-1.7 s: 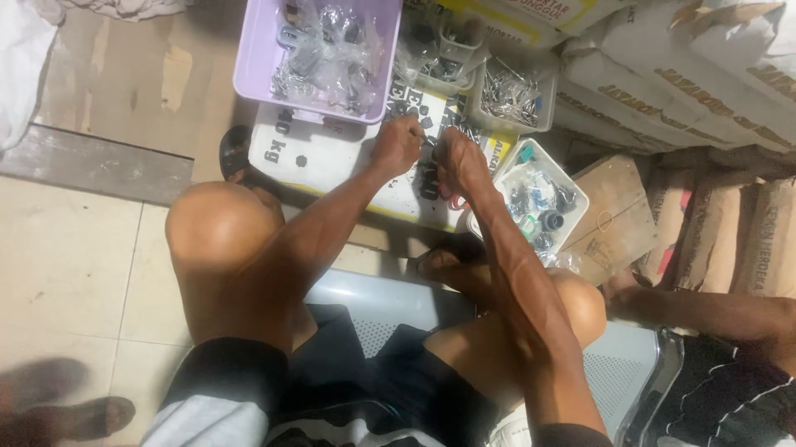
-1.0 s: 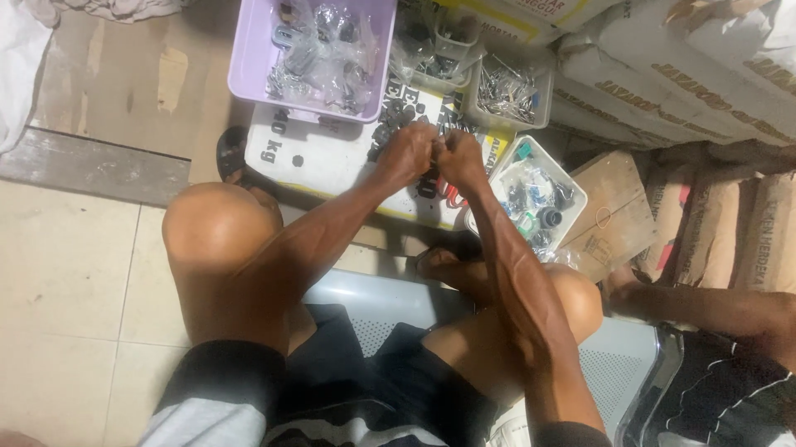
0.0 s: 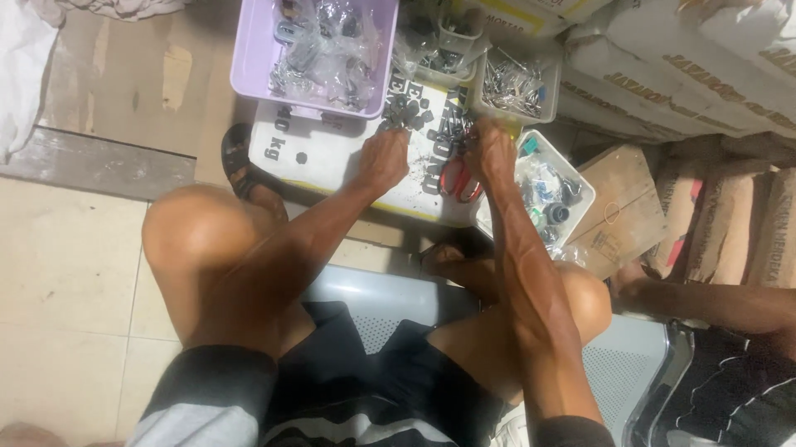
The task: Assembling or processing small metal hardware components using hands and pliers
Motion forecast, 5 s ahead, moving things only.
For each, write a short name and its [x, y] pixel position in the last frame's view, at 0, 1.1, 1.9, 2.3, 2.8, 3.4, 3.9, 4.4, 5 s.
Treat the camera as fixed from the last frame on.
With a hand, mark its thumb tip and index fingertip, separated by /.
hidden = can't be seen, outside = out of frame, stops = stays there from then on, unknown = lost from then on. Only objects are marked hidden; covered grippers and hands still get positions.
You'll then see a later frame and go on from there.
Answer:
small metal fastener: hidden hidden [467, 106] [459, 130] [441, 118] [461, 127] hidden hidden hidden
left hand: [398, 152]/[400, 148] [411, 157]/[416, 159] [439, 118]/[429, 134] [444, 131]/[438, 144] [436, 119]/[429, 123] [406, 136]/[404, 140] [407, 143]/[405, 144] [411, 144]/[410, 147] [429, 139]/[426, 147]
right hand: [471, 152]/[469, 140] [439, 160]/[437, 153] [482, 107]/[478, 98] [471, 129]/[466, 123] [431, 137]/[438, 125] [461, 125]/[458, 129] [446, 152]/[442, 142] [450, 143]/[448, 141] [437, 144]/[430, 127]

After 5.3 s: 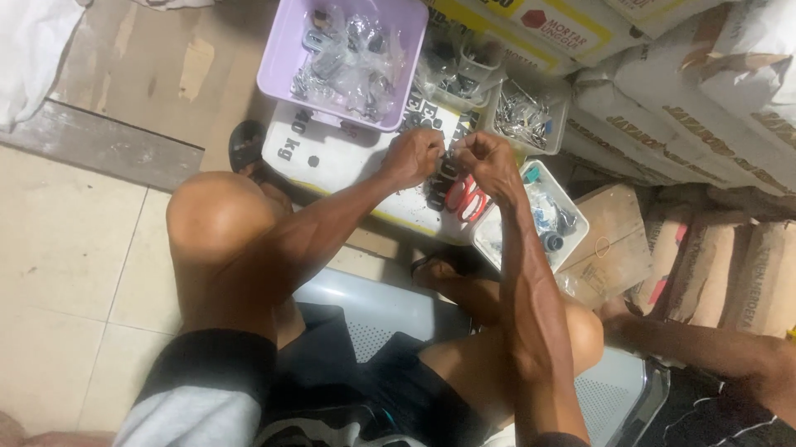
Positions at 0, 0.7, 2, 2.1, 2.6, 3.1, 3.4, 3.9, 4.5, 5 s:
left hand: [438, 151]/[438, 154] [419, 156]/[416, 162] [424, 163]/[423, 172] [423, 163]/[422, 173] [446, 165]/[455, 155] [451, 162]/[451, 158] [447, 159]/[449, 162] [454, 146]/[443, 147] [454, 153]/[451, 157] [426, 145]/[429, 149]
right hand: [455, 155]/[453, 148] [455, 181]/[452, 171] [480, 166]/[471, 162] [487, 172]/[480, 167] [465, 166]/[463, 166] [464, 158]/[463, 152] [464, 151]/[462, 142] [460, 151]/[466, 143] [453, 166]/[457, 156] [463, 167]/[460, 154]

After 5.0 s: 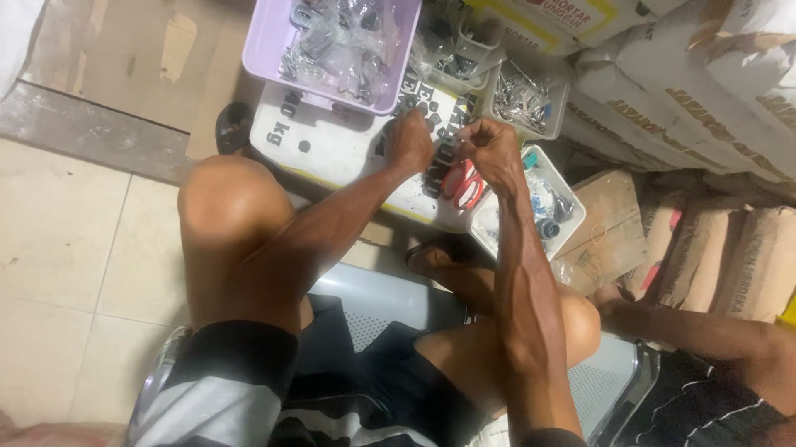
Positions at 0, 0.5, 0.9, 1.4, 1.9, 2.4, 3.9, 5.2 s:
left hand: [420, 125]/[422, 130] [424, 129]/[427, 131] [424, 135]/[423, 141] [452, 137]/[454, 116] [436, 143]/[430, 154] [450, 132]/[445, 133] [441, 144]/[448, 144] [455, 152]/[448, 149]

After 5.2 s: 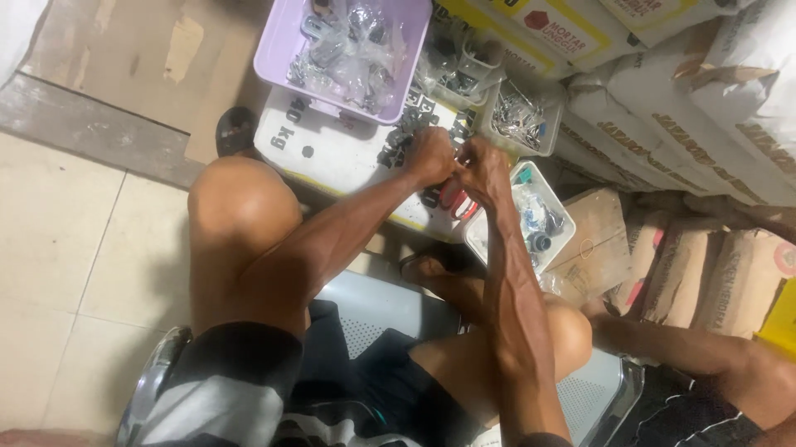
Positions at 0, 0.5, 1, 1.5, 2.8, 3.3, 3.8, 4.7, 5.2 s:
left hand: [454, 163]/[447, 161] [443, 149]/[436, 144] [453, 120]/[447, 136] [483, 134]/[474, 140] [486, 134]/[475, 127] [441, 158]/[440, 160] [442, 141]/[437, 144] [458, 146]/[465, 143] [460, 145]/[456, 145]
right hand: [445, 162]/[458, 160] [456, 173]/[462, 173] [452, 150]/[465, 154] [463, 135]/[459, 122] [488, 140]/[495, 137] [469, 162]/[469, 159] [479, 151]/[478, 163] [480, 149]/[479, 138] [481, 135]/[482, 126]

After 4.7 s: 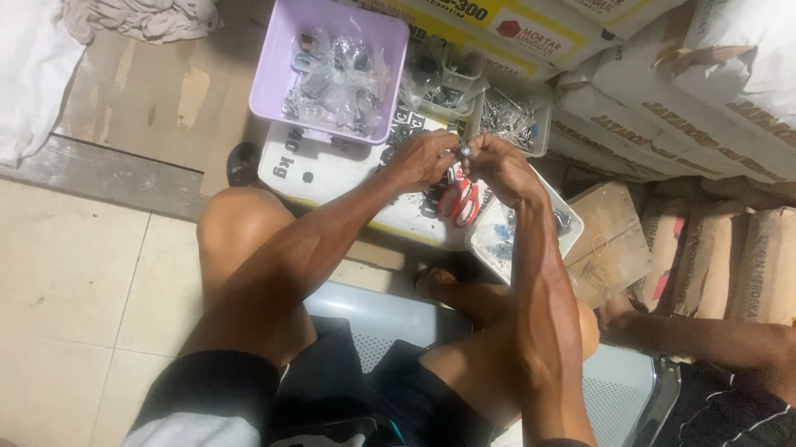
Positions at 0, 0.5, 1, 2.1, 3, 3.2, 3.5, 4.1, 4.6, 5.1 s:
left hand: [447, 160]/[454, 156] [448, 159]/[445, 159] [448, 146]/[445, 142] [424, 173]/[422, 162] [444, 163]/[454, 153] [453, 159]/[457, 154] [441, 162]/[440, 167] [443, 150]/[438, 151] [427, 153]/[427, 155] [420, 159]/[418, 164]
right hand: [466, 161]/[464, 150] [465, 147]/[465, 139] [453, 153]/[457, 142] [474, 161]/[470, 157] [469, 161]/[466, 154] [473, 146]/[474, 141] [465, 152]/[462, 149] [451, 163]/[459, 156] [447, 180]/[447, 172] [473, 174]/[465, 169]

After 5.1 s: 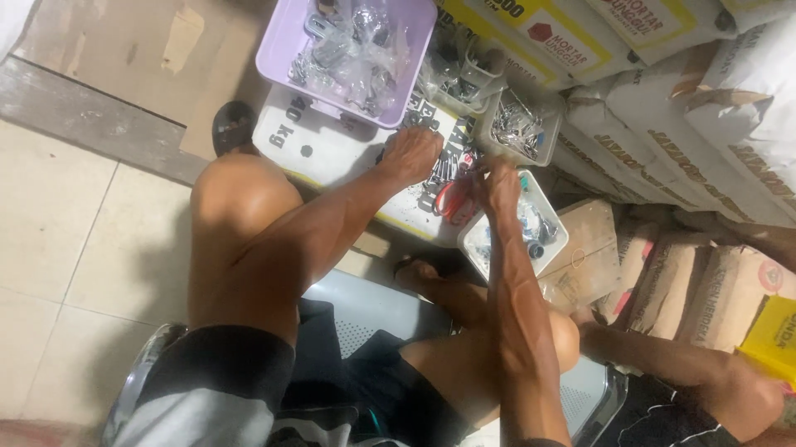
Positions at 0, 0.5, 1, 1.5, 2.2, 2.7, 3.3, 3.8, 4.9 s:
small metal fastener: hidden hidden hidden hidden [476, 146] [456, 153] [461, 150] hidden hidden
left hand: [429, 151]/[425, 155] [431, 153]/[432, 156] [436, 158]/[436, 162] [430, 159]/[432, 160] [455, 155]/[461, 155] [439, 162]/[439, 165] [451, 155]/[452, 145] [437, 161]/[432, 162] [424, 169]/[429, 169]
right hand: [477, 173]/[470, 167] [471, 177]/[471, 169] [468, 176]/[469, 169] [468, 172]/[465, 165] [483, 142]/[479, 143] [457, 167]/[456, 161] [457, 169]/[463, 165] [446, 173]/[449, 173] [481, 175]/[483, 171]

